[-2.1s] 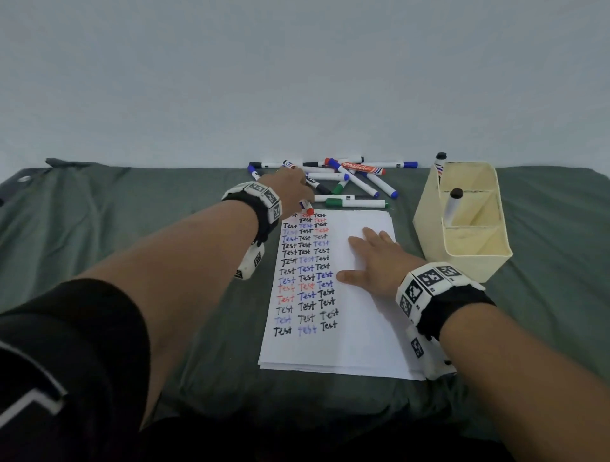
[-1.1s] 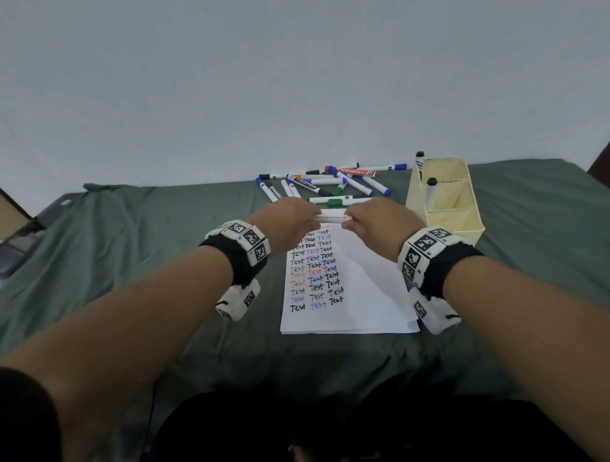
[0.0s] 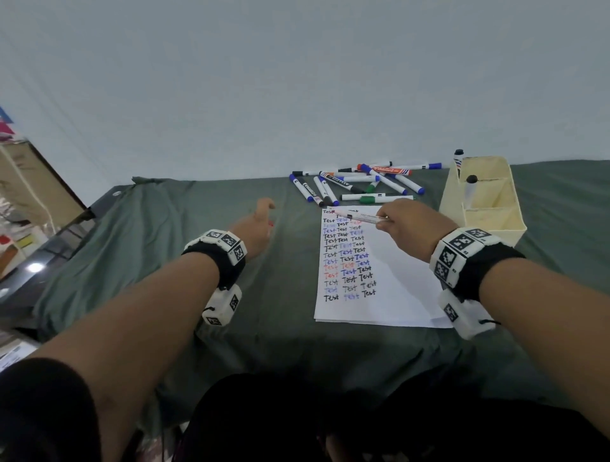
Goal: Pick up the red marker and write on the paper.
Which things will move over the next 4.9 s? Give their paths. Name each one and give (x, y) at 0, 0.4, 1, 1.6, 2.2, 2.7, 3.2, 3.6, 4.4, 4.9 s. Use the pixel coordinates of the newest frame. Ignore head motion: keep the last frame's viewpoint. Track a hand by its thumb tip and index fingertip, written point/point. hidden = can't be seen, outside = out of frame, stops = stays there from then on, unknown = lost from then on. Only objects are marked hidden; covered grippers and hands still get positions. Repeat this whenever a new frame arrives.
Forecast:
red marker: (366, 218) (357, 219) (387, 184) (398, 180) (394, 191) (394, 192) (396, 191) (399, 191) (401, 191) (404, 191)
left hand: (268, 227)/(269, 209) (253, 248)/(260, 239) (357, 245)/(340, 214) (362, 250)/(344, 218) stops
right hand: (377, 220)/(384, 227) (368, 221)/(368, 220) (396, 206)/(380, 174) (393, 171)/(391, 176) (374, 195)/(377, 196) (375, 196)/(377, 196) (379, 195)/(380, 196) (381, 196)/(382, 196) (382, 198)/(386, 198) (386, 195)/(387, 196)

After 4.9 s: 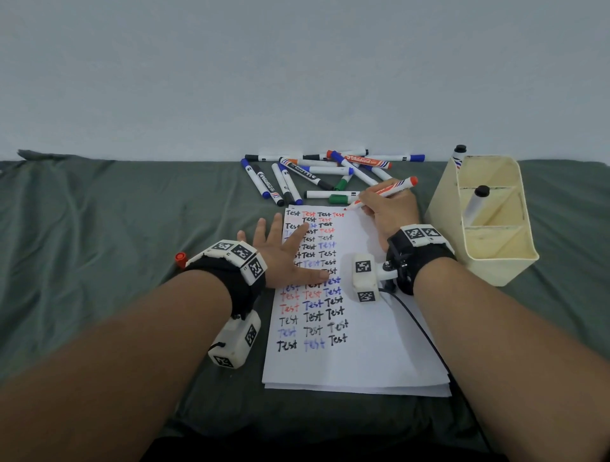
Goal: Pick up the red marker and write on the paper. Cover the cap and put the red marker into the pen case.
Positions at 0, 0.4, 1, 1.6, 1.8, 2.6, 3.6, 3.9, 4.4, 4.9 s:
red marker: (385, 192) (388, 203) (376, 238) (362, 239) (360, 241) (360, 243) (364, 236) (362, 239) (454, 138) (524, 131)
red marker cap: (181, 259) (181, 259) (181, 259) hidden hidden (302, 234) (326, 234) (328, 246) (420, 187) (501, 168)
left hand: (329, 276)/(306, 224) (329, 276)/(306, 225) (322, 271)/(300, 223) (194, 265)/(197, 253) (226, 245)/(225, 249) (297, 223)/(299, 230) (323, 289)/(294, 235) (323, 288)/(297, 237) (330, 287)/(305, 238) (330, 287)/(306, 238)
right hand: (362, 196)/(364, 197) (360, 197)/(366, 199) (379, 234)/(368, 233) (365, 248)/(370, 238) (362, 251)/(367, 240) (363, 251)/(366, 241) (371, 242)/(381, 238) (360, 249)/(373, 237) (466, 127)/(507, 66) (549, 121)/(567, 77)

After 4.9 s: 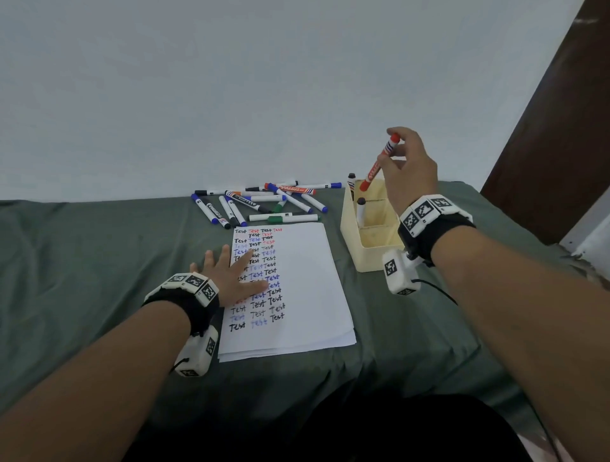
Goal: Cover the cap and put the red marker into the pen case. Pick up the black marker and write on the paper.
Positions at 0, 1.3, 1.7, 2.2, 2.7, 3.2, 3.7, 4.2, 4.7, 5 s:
red marker: (380, 162) (354, 184) stops
black marker: (217, 213) (217, 213) (217, 213) (224, 220) (250, 224) (283, 230) (275, 228) (275, 238) (268, 232) (267, 242)
left hand: (269, 283)/(250, 251) (257, 259)/(237, 241) (225, 233)/(220, 216) (220, 226)/(228, 217) (241, 226)/(249, 224) (277, 232)/(282, 228) (273, 228)/(278, 219) (270, 258)/(275, 238) (248, 247)/(239, 241) (244, 247)/(241, 240)
right hand: (387, 155)/(389, 131) (274, 270)/(286, 240) (275, 271)/(286, 240) (275, 271)/(286, 239) (272, 263)/(285, 238) (272, 248)/(275, 241) (270, 245)/(272, 243) (271, 245)/(266, 241) (273, 237)/(274, 231) (272, 245)/(274, 241)

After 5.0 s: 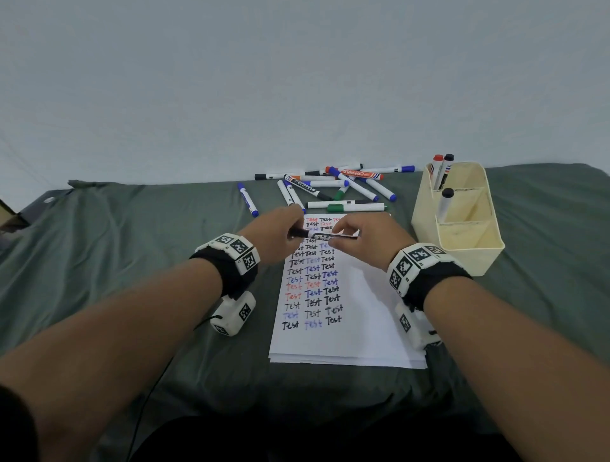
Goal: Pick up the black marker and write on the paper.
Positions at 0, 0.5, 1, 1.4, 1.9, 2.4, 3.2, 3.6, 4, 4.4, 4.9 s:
black marker: (326, 235) (336, 238) (332, 241) (334, 240) (342, 223) (346, 205) (369, 197) stops
black marker cap: (299, 232) (266, 230) (237, 228) (209, 244) (205, 242) stops
left hand: (300, 238)/(298, 231) (323, 242)/(313, 242) (235, 231)/(234, 221) (206, 248)/(216, 241) (301, 267)/(293, 230) (315, 276)/(299, 233) stops
right hand: (330, 238)/(333, 234) (332, 243)/(332, 239) (335, 246)/(336, 240) (336, 245)/(338, 241) (348, 226)/(333, 217) (333, 248)/(336, 188) (344, 209)/(353, 203) (341, 211)/(346, 210) stops

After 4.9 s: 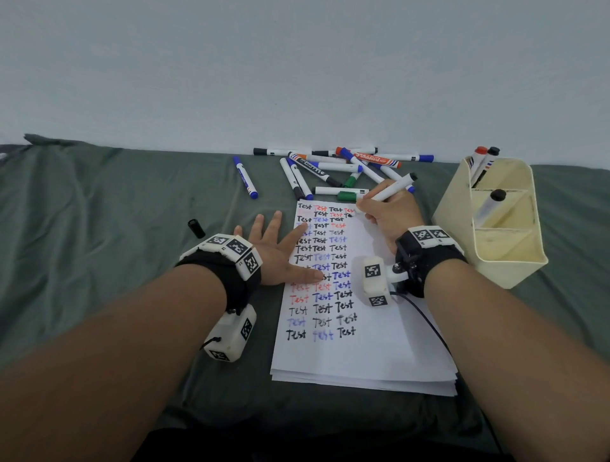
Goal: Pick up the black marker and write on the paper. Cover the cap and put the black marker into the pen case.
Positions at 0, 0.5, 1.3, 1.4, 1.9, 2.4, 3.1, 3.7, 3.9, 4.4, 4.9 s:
black marker: (389, 191) (391, 190) (398, 190) (401, 191) (385, 237) (360, 235) (354, 234) (350, 236) (346, 235) (353, 230) (358, 228)
black marker cap: (196, 228) (196, 228) (196, 228) (196, 228) (196, 228) (228, 227) (273, 225) (305, 232) (305, 230) (320, 224) (331, 223)
left hand: (326, 277)/(306, 223) (325, 277)/(305, 223) (322, 277)/(304, 224) (322, 277)/(303, 224) (325, 277)/(304, 223) (229, 228)/(231, 208) (262, 226)/(267, 218) (295, 227)/(300, 222) (295, 227)/(302, 220) (306, 216)/(310, 218) (325, 269)/(303, 226)
right hand: (358, 202)/(365, 200) (360, 201)/(367, 200) (367, 202)/(372, 201) (368, 199)/(374, 198) (369, 233)/(380, 229) (359, 238)/(360, 234) (352, 240)/(355, 231) (351, 243)/(353, 233) (355, 243)/(354, 231) (358, 237)/(361, 227) (363, 234)/(373, 229)

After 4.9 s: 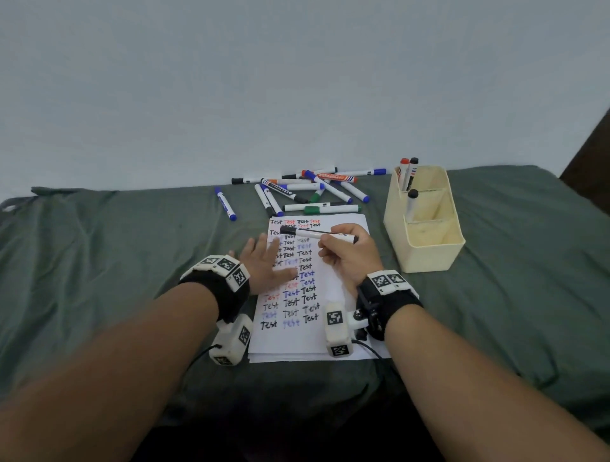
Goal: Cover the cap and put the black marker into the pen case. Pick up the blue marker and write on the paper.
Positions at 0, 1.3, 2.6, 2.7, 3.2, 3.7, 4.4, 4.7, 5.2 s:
black marker: (320, 234) hidden (402, 181) stops
blue marker: (225, 204) (225, 204) (227, 211) (234, 210) (286, 232) (291, 234) (288, 227) (290, 224) (296, 216)
blue marker cap: hidden hidden hidden hidden hidden hidden (213, 240) (185, 243) hidden
left hand: (295, 272)/(276, 239) (297, 271)/(276, 241) (229, 219)/(232, 211) (236, 216)/(238, 210) (284, 241)/(281, 233) (264, 237)/(262, 240) (215, 243)/(212, 235) (182, 246)/(191, 232) (214, 240)/(211, 216)
right hand: (321, 238)/(330, 233) (330, 168)/(330, 139) (295, 262)/(309, 230) (294, 260)/(309, 231) (289, 237)/(291, 224) (304, 233)/(304, 235) (310, 230)/(309, 231) (310, 228)/(311, 227) (309, 222)/(310, 224)

